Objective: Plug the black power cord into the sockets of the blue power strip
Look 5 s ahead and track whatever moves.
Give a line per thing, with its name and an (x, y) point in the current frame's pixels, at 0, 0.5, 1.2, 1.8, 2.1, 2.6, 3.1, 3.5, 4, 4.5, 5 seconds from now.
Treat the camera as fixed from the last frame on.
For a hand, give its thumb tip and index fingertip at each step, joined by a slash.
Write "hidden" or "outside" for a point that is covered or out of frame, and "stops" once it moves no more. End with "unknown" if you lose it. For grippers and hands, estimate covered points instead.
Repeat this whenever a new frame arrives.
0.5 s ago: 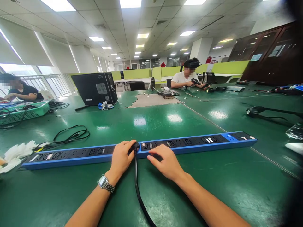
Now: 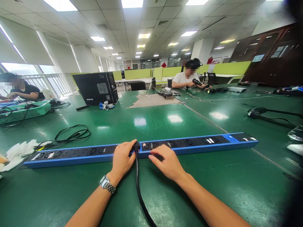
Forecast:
black power cord with plug: (137, 148) (135, 147) (151, 152) (167, 143) (165, 143) (167, 141) (164, 143) (167, 141) (170, 140) (165, 143) (165, 147)
left hand: (135, 150)/(137, 140) (131, 149)/(135, 140) (145, 157)/(144, 149) (141, 155)/(141, 147) (141, 156)/(143, 149) (140, 155)/(142, 149) (140, 155)/(142, 149) (140, 154)/(142, 149) (140, 154)/(142, 150) (139, 154)/(141, 150) (137, 153)/(139, 150)
right hand: (150, 156)/(149, 155) (150, 156)/(149, 155) (148, 164)/(149, 146) (170, 138)/(166, 138) (166, 140)/(164, 138) (168, 140)/(164, 136) (163, 142)/(160, 137) (165, 141)/(163, 136) (168, 139)/(167, 136) (161, 142)/(159, 137) (162, 149)/(160, 139)

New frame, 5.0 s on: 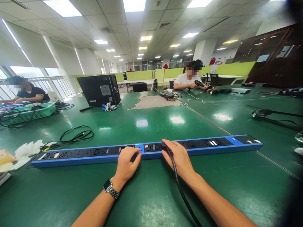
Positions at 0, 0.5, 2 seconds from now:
left hand: (140, 154)/(142, 151) (141, 155)/(143, 152) (147, 160)/(147, 148)
right hand: (164, 150)/(162, 141) (165, 151)/(165, 141) (161, 153)/(163, 154)

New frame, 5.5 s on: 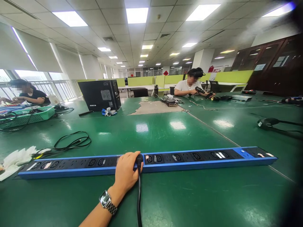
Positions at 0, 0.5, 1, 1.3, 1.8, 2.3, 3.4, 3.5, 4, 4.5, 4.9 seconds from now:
black power cord with plug: (139, 160) (139, 159) (137, 157) (140, 168) (146, 166) (187, 150) (171, 160) (171, 159) (171, 159) (160, 159) (146, 167)
left hand: (140, 162)/(140, 153) (140, 163)/(140, 153) (136, 161)/(136, 154) (140, 169)/(139, 162) (141, 169)/(139, 162) (138, 165)/(139, 161) (139, 166)/(141, 161) (139, 166)/(141, 161) (139, 166)/(141, 162) (141, 168)/(142, 160) (142, 172)/(144, 161)

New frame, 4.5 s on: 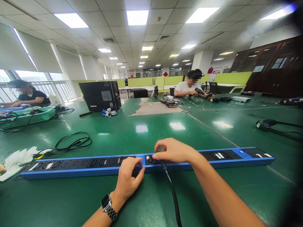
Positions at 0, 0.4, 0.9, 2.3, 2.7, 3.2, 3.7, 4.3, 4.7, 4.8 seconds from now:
black power cord with plug: (161, 159) (147, 167) (143, 172) (138, 161) (137, 160) (138, 159) (140, 160) (141, 154) (176, 148) (188, 150)
left hand: (142, 168)/(143, 161) (143, 172)/(145, 162) (141, 175)/(146, 166) (139, 162)/(141, 152) (139, 165)/(138, 151) (139, 166)/(137, 152) (134, 166)/(139, 156) (138, 166)/(139, 157) (141, 165)/(140, 157) (141, 166)/(140, 157)
right hand: (153, 157)/(156, 155) (141, 170)/(142, 160) (139, 173)/(138, 162) (142, 155)/(144, 151) (139, 162)/(139, 156) (132, 163)/(138, 159) (136, 161)/(140, 156) (141, 157)/(137, 151) (175, 148)/(170, 146) (188, 148)/(182, 146)

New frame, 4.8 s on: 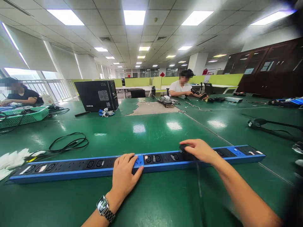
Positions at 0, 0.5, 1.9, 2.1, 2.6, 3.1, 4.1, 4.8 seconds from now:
black power cord with plug: (186, 149) (206, 150) (197, 153) (197, 153) (197, 153) (197, 153) (196, 152) (203, 150)
right hand: (186, 146)/(179, 145) (207, 149)/(199, 148) (191, 148)/(194, 152) (189, 147)/(196, 155) (190, 147)/(197, 154) (191, 146)/(195, 153) (191, 145)/(198, 152) (196, 149)/(200, 150)

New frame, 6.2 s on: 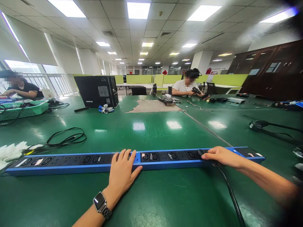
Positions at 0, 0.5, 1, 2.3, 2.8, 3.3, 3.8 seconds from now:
black power cord with plug: (203, 154) (203, 153) (203, 154) (165, 155) (157, 155) (159, 155) (162, 154)
right hand: (200, 156)/(216, 159) (200, 155)/(215, 159) (200, 156)/(216, 157) (163, 154)/(174, 160) (151, 146)/(157, 153) (154, 148)/(157, 155) (157, 141)/(156, 149)

